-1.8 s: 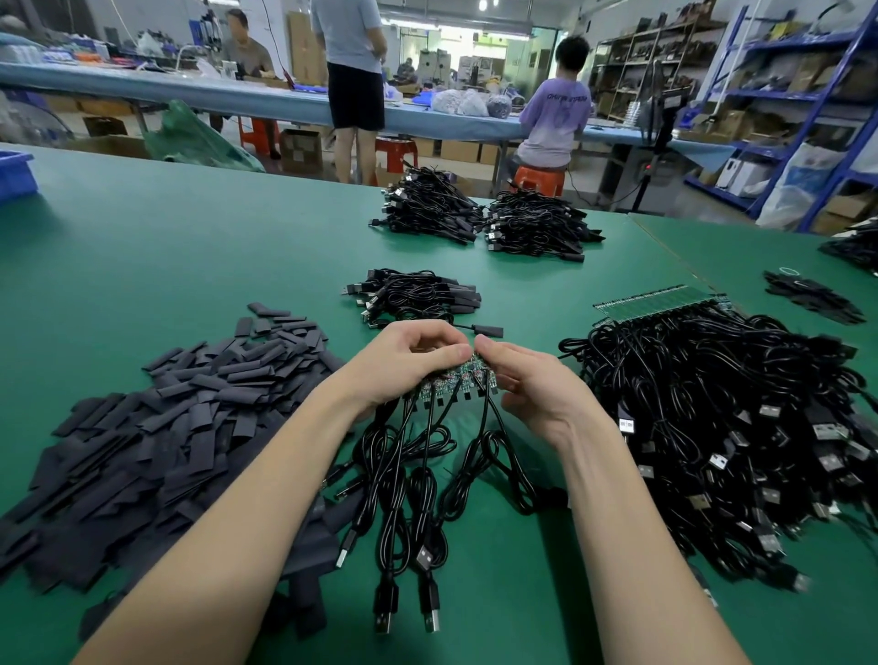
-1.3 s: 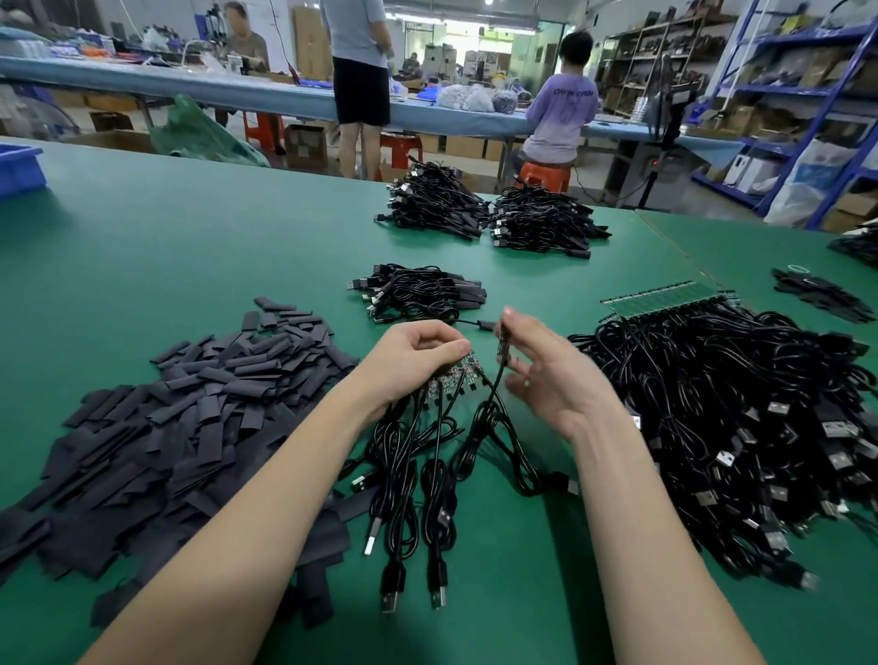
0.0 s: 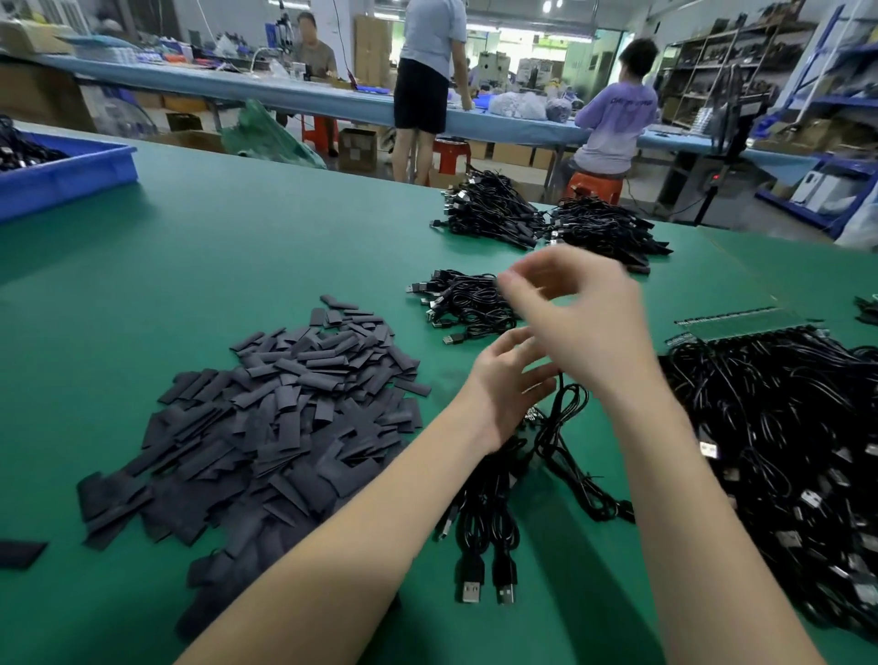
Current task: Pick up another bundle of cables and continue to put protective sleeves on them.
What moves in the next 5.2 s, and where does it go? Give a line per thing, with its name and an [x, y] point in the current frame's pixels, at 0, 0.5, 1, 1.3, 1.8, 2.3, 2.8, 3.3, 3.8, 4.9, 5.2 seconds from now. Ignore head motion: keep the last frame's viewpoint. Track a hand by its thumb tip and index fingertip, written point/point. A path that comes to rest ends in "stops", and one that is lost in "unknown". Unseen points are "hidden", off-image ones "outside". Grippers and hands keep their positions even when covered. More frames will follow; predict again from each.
coiled black USB cable: [560, 409] [555, 412] [549, 416] [548, 419] [563, 430] [557, 426] [560, 420] [549, 418] [558, 415] [567, 410] [564, 409]
dark gray protective sleeve: hidden hidden [528, 310] [619, 305] [627, 311] [603, 326] [606, 325] [596, 328] [589, 323] stops
right hand: [500, 272]/[504, 277] [413, 367]/[419, 344] [516, 316]/[536, 331] [617, 298]/[602, 299] [625, 309]/[616, 298] [597, 326]/[590, 321] [603, 318]/[595, 323] [592, 321]/[583, 326] [589, 318]/[592, 314] [587, 314]/[604, 295] [581, 316]/[602, 298]

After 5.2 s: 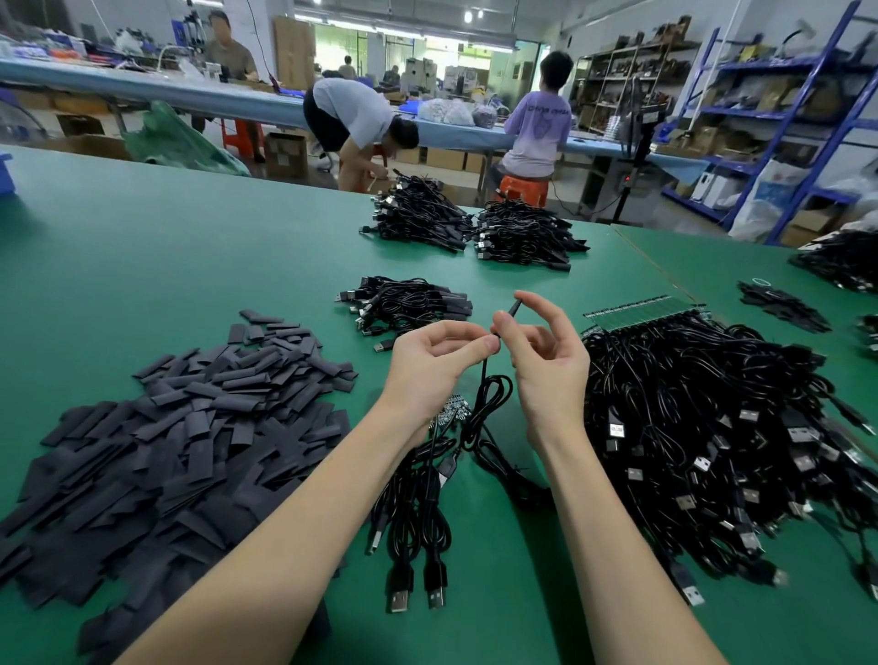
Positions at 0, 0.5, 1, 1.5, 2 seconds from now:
coiled black USB cable: [484, 407] [485, 408] [501, 323] [440, 323] [424, 329]
dark gray protective sleeve: [508, 315] [506, 318] [565, 278] [483, 339] [483, 339]
left hand: [497, 342]/[488, 338] [496, 342]/[487, 339] [499, 351]/[478, 328] [434, 309]/[428, 293] [458, 376]/[453, 383]
right hand: [497, 315]/[515, 297] [502, 315]/[515, 299] [572, 273]/[588, 271] [460, 396]/[465, 400] [466, 371]/[470, 383]

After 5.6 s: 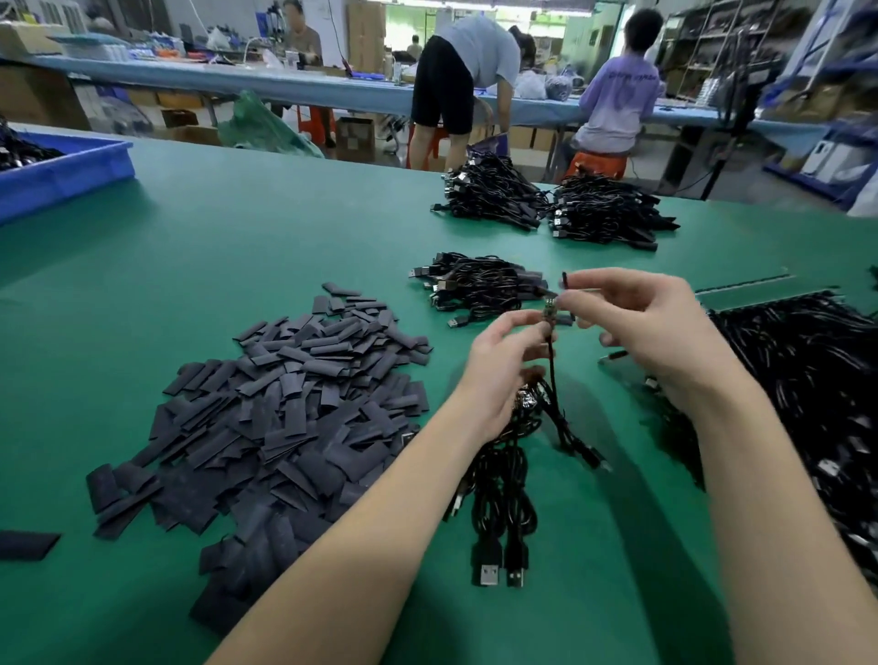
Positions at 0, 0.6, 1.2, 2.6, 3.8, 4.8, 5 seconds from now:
coiled black USB cable: [556, 414] [556, 417] [556, 421] [552, 417] [577, 374] [511, 306] [499, 306]
dark gray protective sleeve: [565, 284] [596, 285] [595, 296] [594, 309] [610, 292] [567, 318] [567, 318]
left hand: [542, 331]/[548, 319] [558, 331]/[573, 324] [566, 337]/[577, 332] [579, 343]/[576, 332] [589, 361]/[566, 329] [498, 290]/[503, 289] [512, 341]/[512, 349]
right hand: [558, 295]/[561, 283] [592, 285]/[597, 278] [595, 299]/[596, 286] [592, 310]/[588, 305] [607, 286]/[625, 272] [549, 360]/[549, 370] [541, 371]/[546, 376]

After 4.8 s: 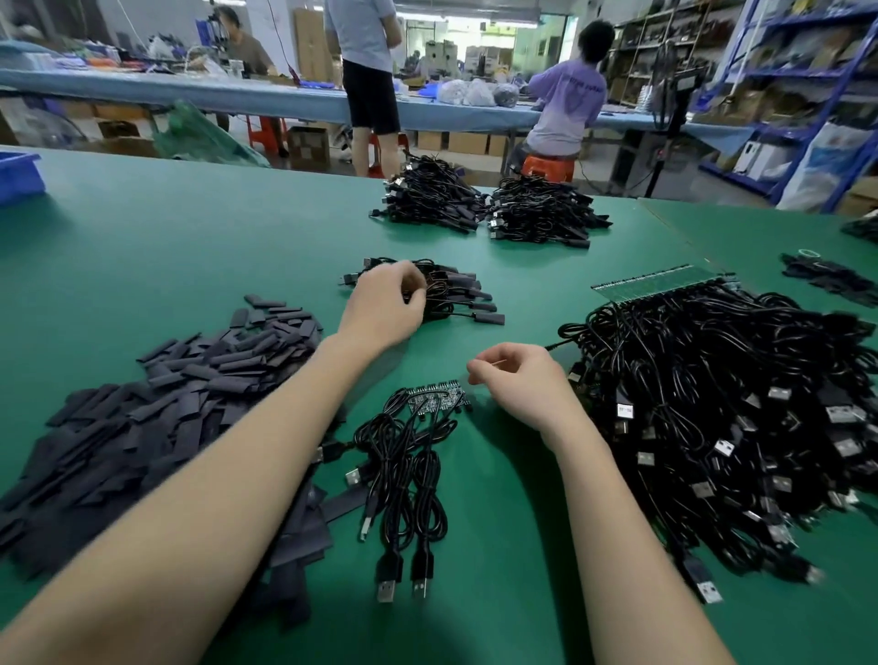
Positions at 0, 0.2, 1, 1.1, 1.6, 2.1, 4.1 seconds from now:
strip of joined black USB cables: [406, 473] [406, 473] [402, 469] [402, 471] [409, 449] [402, 451] [418, 494]
coiled black USB cable: hidden hidden [436, 431] [438, 431] [445, 409] [469, 395] [457, 394]
left hand: [419, 293]/[425, 292] [434, 345]/[436, 352] [462, 351]/[462, 356] [464, 347]/[465, 353] [461, 337]/[474, 339] [454, 330]/[455, 331] [462, 317]/[468, 319]
right hand: [470, 361]/[470, 371] [463, 373]/[467, 378] [459, 343]/[463, 361] [461, 340]/[464, 358] [469, 324]/[468, 332] [508, 293]/[512, 311] [430, 302]/[442, 288]

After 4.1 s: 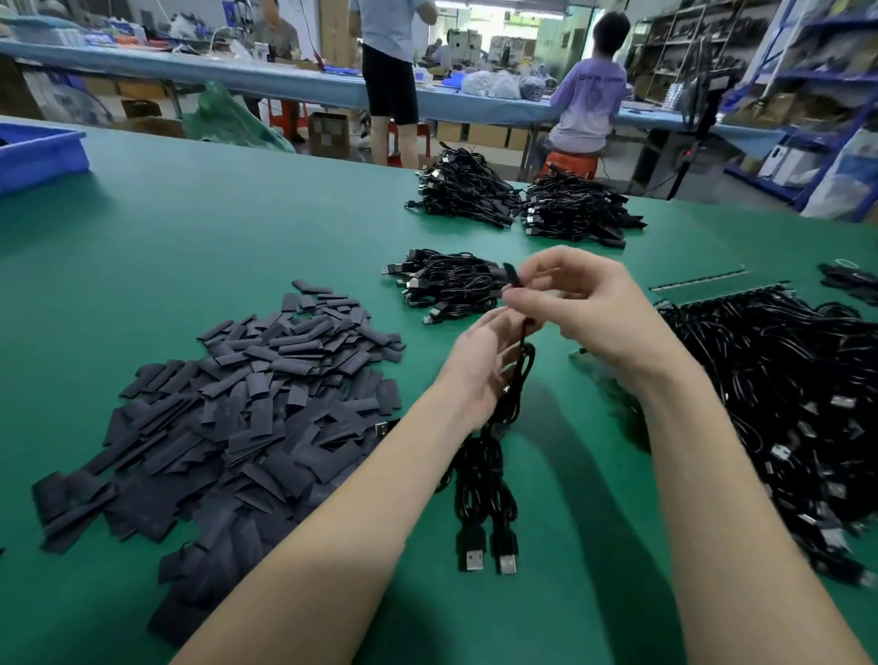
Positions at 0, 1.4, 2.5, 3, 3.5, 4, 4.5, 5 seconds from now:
coiled black USB cable: [513, 387] [508, 391] [510, 389] [523, 385] [520, 383] [521, 379] [546, 346] [473, 302]
dark gray protective sleeve: [512, 277] [585, 299] [565, 309] [568, 296] [561, 299] [570, 297] [610, 279] [538, 314]
left hand: [521, 312]/[527, 314] [545, 318]/[551, 333] [545, 329]/[544, 320] [552, 332]/[546, 324] [552, 324]/[545, 318] [558, 318]/[551, 314] [560, 352]/[548, 314] [487, 239]/[491, 229]
right hand: [502, 296]/[515, 283] [565, 302]/[563, 294] [547, 304]/[552, 304] [564, 292]/[584, 273] [555, 298]/[569, 285] [563, 294]/[581, 284] [605, 269]/[632, 265] [594, 286]/[591, 286]

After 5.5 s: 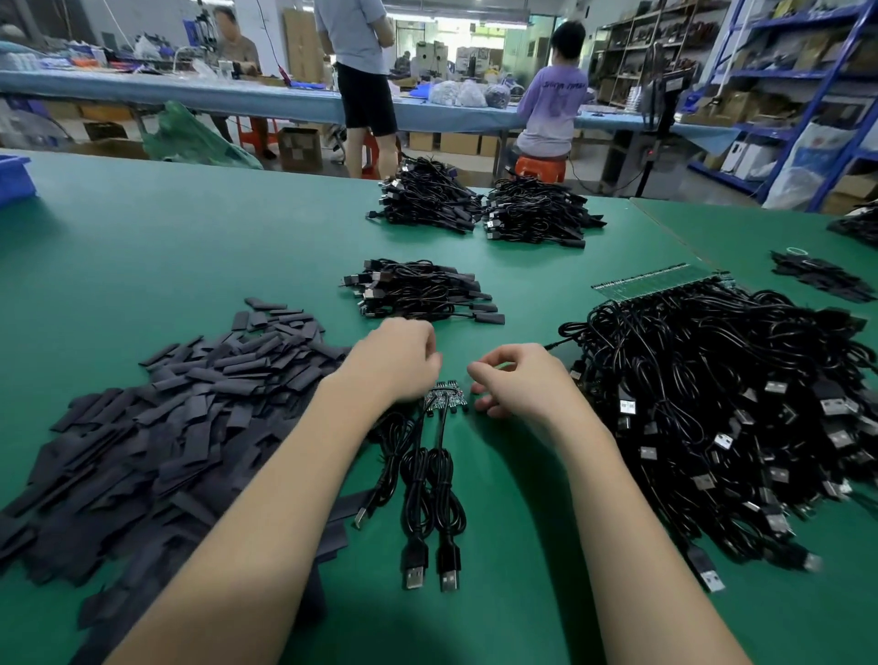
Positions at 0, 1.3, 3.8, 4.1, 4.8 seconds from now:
strip of joined black USB cables: [425, 477] [424, 473] [442, 508] stops
coiled black USB cable: [388, 428] [400, 413] hidden hidden [423, 422]
left hand: [437, 352]/[434, 354] [469, 357]/[464, 362] unknown
right hand: [470, 368]/[471, 374] [462, 347]/[463, 355] [346, 376]/[357, 367] [332, 394]/[343, 377] [460, 286]/[475, 296]

